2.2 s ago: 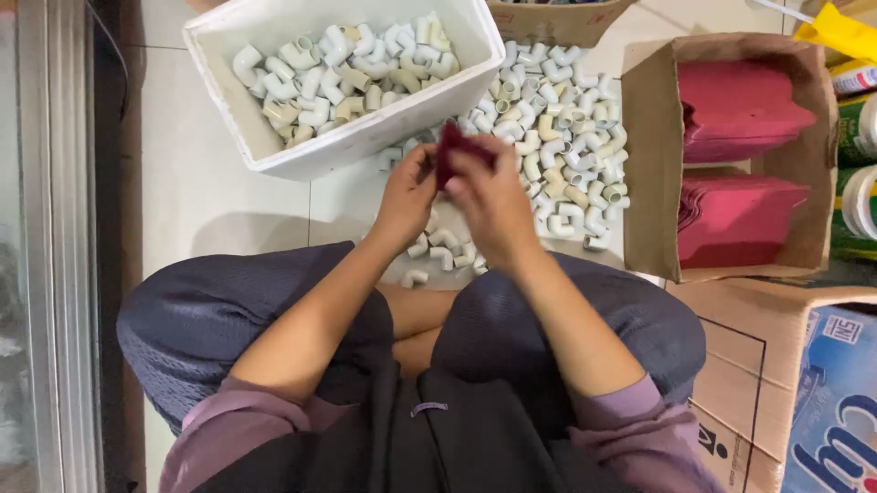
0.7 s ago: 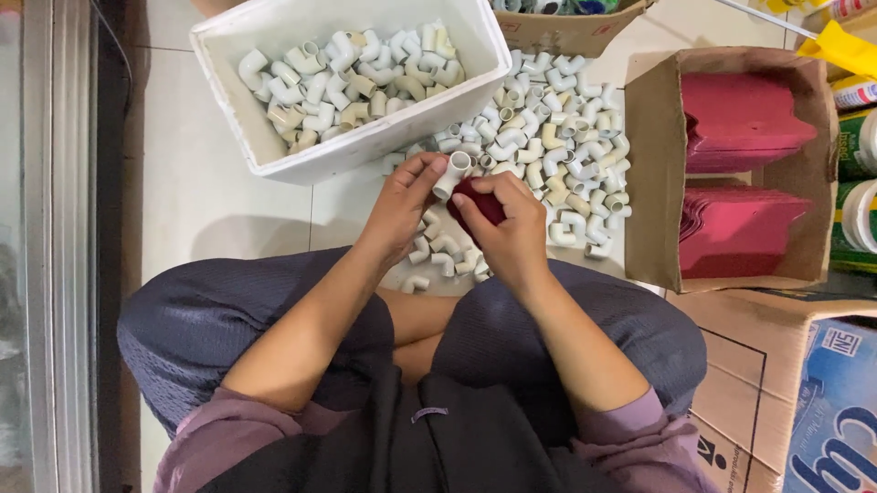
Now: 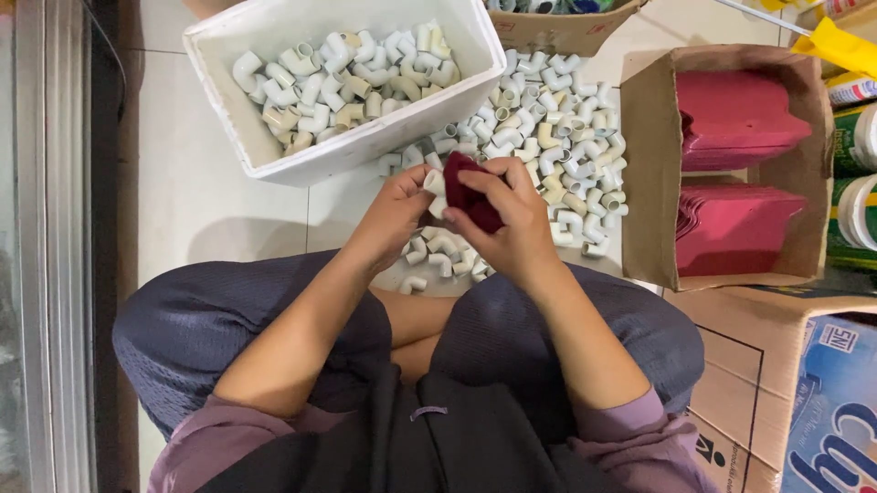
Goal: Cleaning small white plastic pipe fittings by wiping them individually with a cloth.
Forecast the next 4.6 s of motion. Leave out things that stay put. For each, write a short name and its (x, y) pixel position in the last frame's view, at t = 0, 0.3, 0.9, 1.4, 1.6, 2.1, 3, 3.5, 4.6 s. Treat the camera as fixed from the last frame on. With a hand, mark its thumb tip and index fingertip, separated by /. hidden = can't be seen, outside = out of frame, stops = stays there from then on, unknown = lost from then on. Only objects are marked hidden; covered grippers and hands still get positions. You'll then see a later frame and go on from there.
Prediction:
dark red cloth: (469, 192) (469, 208) (485, 200) (520, 174) (534, 169) (527, 162) (494, 218) (480, 197) (489, 220)
white plastic elbow fitting: (436, 193) (440, 206) (454, 172) hidden hidden hidden hidden hidden hidden
white plastic elbow fitting: hidden hidden hidden hidden hidden (420, 173) (458, 191) (459, 171) (450, 211)
left hand: (448, 184)/(457, 185) (438, 212)/(462, 193) (451, 175)/(439, 157) (394, 134)/(387, 133) (405, 173)/(398, 176) (418, 177)/(401, 178) (464, 210)/(459, 176) (450, 186)/(453, 167) (438, 194)/(447, 208)
right hand: (444, 207)/(459, 172) (443, 232)/(451, 186) (472, 198)/(479, 166) (490, 188)/(528, 141) (513, 171)/(558, 133) (533, 143)/(536, 134) (499, 169)/(471, 179) (456, 209)/(476, 205) (455, 229)/(464, 196)

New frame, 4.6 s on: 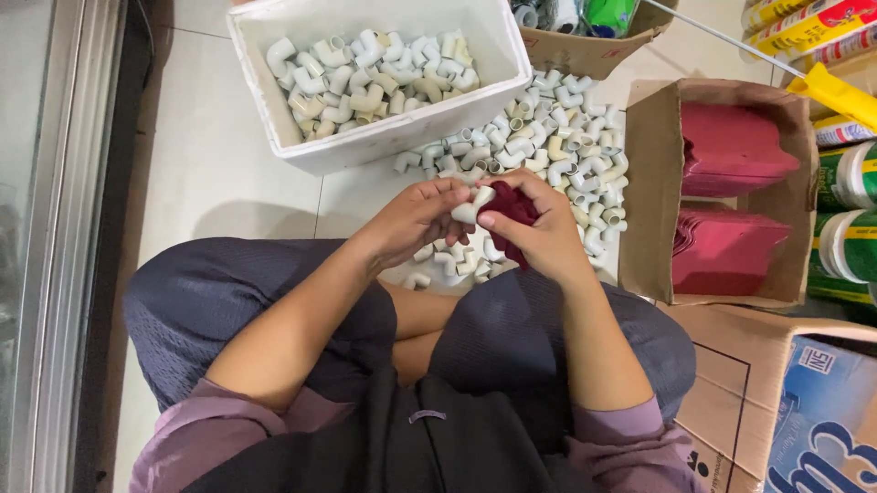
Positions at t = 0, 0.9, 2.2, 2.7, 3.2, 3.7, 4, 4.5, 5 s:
dark red cloth: (510, 216) (526, 191) (524, 229) (502, 223) (512, 213) (476, 203) (515, 183) (528, 189) (498, 193)
white plastic elbow fitting: hidden hidden (493, 196) (474, 188) (478, 193) (437, 148) (415, 122) hidden hidden
white plastic elbow fitting: hidden hidden hidden hidden hidden hidden (402, 243) (432, 224) (454, 211)
left hand: (463, 189)/(469, 204) (415, 202)/(405, 205) (490, 205)/(488, 176) (486, 205)/(477, 180) (483, 207)/(484, 173) (466, 208)/(475, 192) (391, 124)/(409, 122) (381, 228)/(380, 229) (446, 220)/(434, 212)
right hand: (477, 223)/(487, 193) (499, 192)/(529, 165) (528, 180)/(496, 184) (482, 207)/(497, 197) (485, 204)/(503, 190) (469, 213)/(456, 214) (508, 190)/(512, 172) (515, 185)/(524, 169) (490, 188)/(498, 171)

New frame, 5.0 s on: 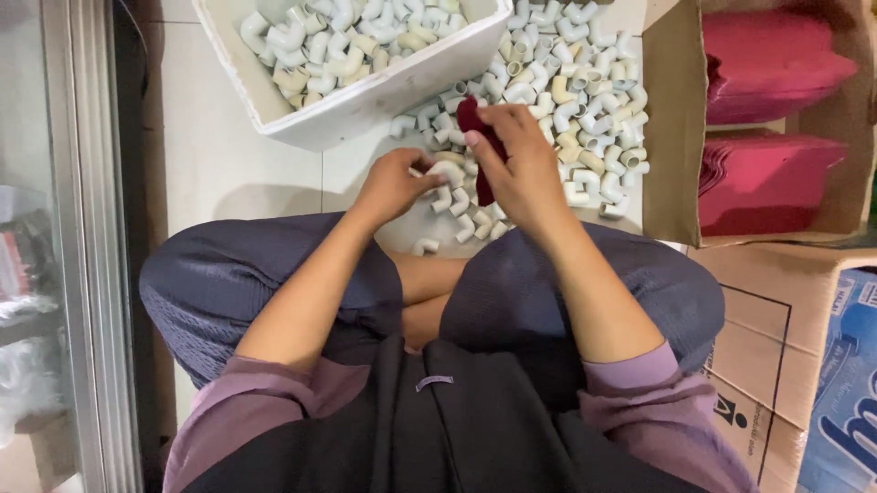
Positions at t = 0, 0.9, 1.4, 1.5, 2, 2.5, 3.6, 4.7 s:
dark red cloth: (478, 144) (486, 153) (463, 164) (461, 171) (492, 170) (466, 153) (524, 133) (465, 147)
white plastic elbow fitting: (445, 171) (458, 115) (444, 133) (431, 119) (457, 171) hidden hidden hidden
left hand: (442, 183)/(431, 176) (450, 144)/(460, 138) (437, 144)/(450, 138) (420, 124)/(433, 119) (452, 165)/(464, 162) (455, 161)/(452, 149) (427, 202)/(421, 194) (424, 131)/(435, 141)
right hand: (467, 139)/(478, 120) (466, 156)/(488, 138) (457, 167)/(462, 162) (454, 177)/(461, 170) (460, 189)/(478, 170) (457, 169)/(458, 163) (518, 130)/(530, 98) (460, 147)/(453, 144)

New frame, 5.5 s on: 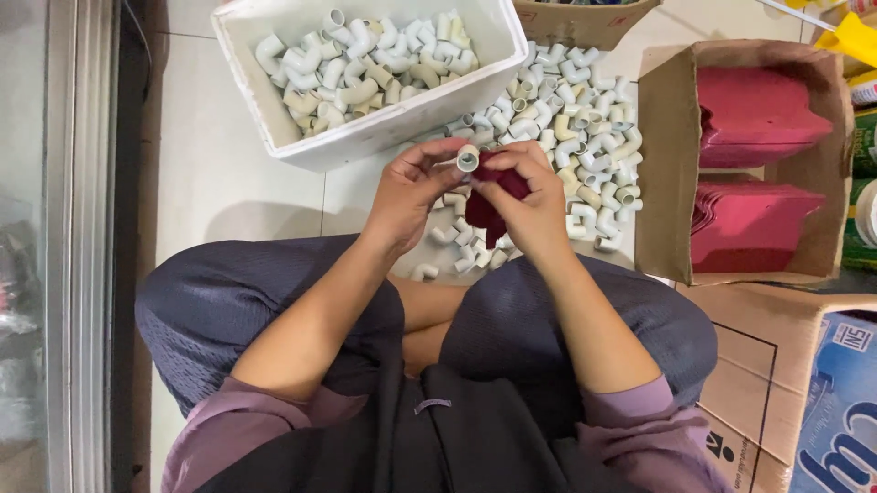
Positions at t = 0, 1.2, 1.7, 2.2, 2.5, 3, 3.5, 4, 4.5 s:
dark red cloth: (495, 196) (520, 201) (525, 194) (522, 186) (475, 181) (495, 198) (499, 196) (472, 209) (496, 200)
white plastic elbow fitting: (425, 271) (425, 271) (446, 235) (463, 205) (455, 176) (466, 174) (476, 168) (461, 162) (473, 172)
left hand: (465, 172)/(460, 144) (367, 117)/(348, 72) (448, 263)/(434, 269) (463, 196)/(460, 199) (454, 179)/(443, 169) (470, 188)/(466, 158) (484, 183)/(475, 155) (471, 171)/(463, 156) (482, 185)/(475, 165)
right hand: (475, 185)/(486, 168) (522, 162)/(510, 165) (530, 152)/(518, 154) (529, 146)/(518, 146) (480, 185)/(471, 152) (472, 181)/(480, 152) (504, 157)/(503, 162) (490, 175)/(477, 158) (485, 175)/(494, 169)

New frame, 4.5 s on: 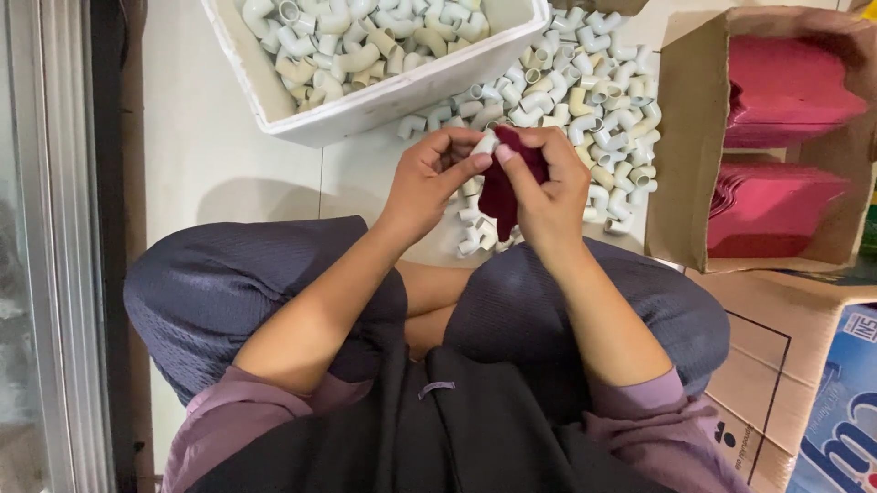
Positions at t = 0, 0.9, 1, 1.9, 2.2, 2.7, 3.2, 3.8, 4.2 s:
dark red cloth: (508, 177) (529, 142) (536, 138) (492, 133) (500, 134) (506, 151) (510, 165) (518, 187) (644, 197)
white plastic elbow fitting: hidden hidden hidden (464, 117) (455, 105) (469, 122) (490, 150) (477, 194) hidden
left hand: (492, 160)/(486, 137) (450, 200)/(452, 195) (446, 209)/(450, 199) (468, 129)/(462, 123) (436, 109)/(446, 122) (467, 131)/(477, 122) (500, 160)/(484, 125) (477, 190)/(481, 193) (374, 37)/(415, 51)
right hand: (497, 149)/(507, 142) (531, 119)/(531, 120) (542, 122)/(546, 123) (485, 153)/(486, 129) (496, 145)/(495, 127) (489, 153)/(487, 143) (483, 164)/(499, 129) (514, 204)/(506, 179) (683, 182)/(677, 157)

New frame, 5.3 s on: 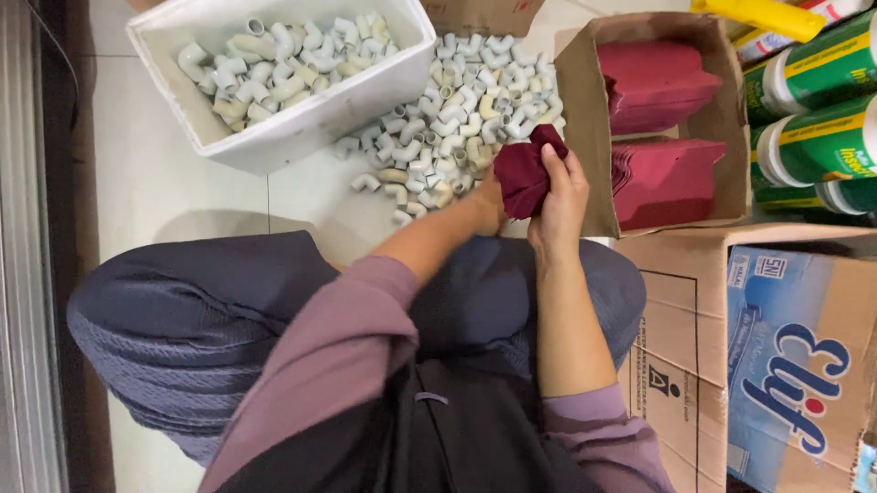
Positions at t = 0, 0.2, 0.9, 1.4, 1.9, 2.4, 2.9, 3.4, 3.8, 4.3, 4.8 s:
dark red cloth: (525, 173) (521, 176) (442, 216) (445, 196) (449, 196) (409, 191) (407, 179) (417, 168) (442, 162) (455, 156) (456, 154)
cream plastic elbow fitting: hidden hidden (419, 211) (364, 128) hidden hidden hidden hidden hidden hidden hidden
cream plastic elbow fitting: hidden hidden hidden hidden hidden hidden (392, 171) (386, 146) (299, 80) hidden hidden
left hand: (543, 171)/(548, 168) (456, 216)/(459, 210) (416, 212)/(420, 199) (363, 139)/(383, 150) (378, 213)/(372, 207) (411, 192)/(405, 188) (400, 179)/(395, 156) (387, 162)/(387, 141) (309, 95)/(300, 78) (321, 62)/(300, 44) (415, 156)/(408, 156)
right hand: (550, 146)/(549, 140) (543, 148)/(542, 144) (420, 208)/(429, 189) (453, 168)/(451, 169) (454, 169)/(453, 171) (409, 176)/(405, 164) (382, 181)/(395, 150) (399, 161)/(410, 147) (440, 130)/(444, 134) (454, 130)/(457, 127) (452, 122)/(458, 122)

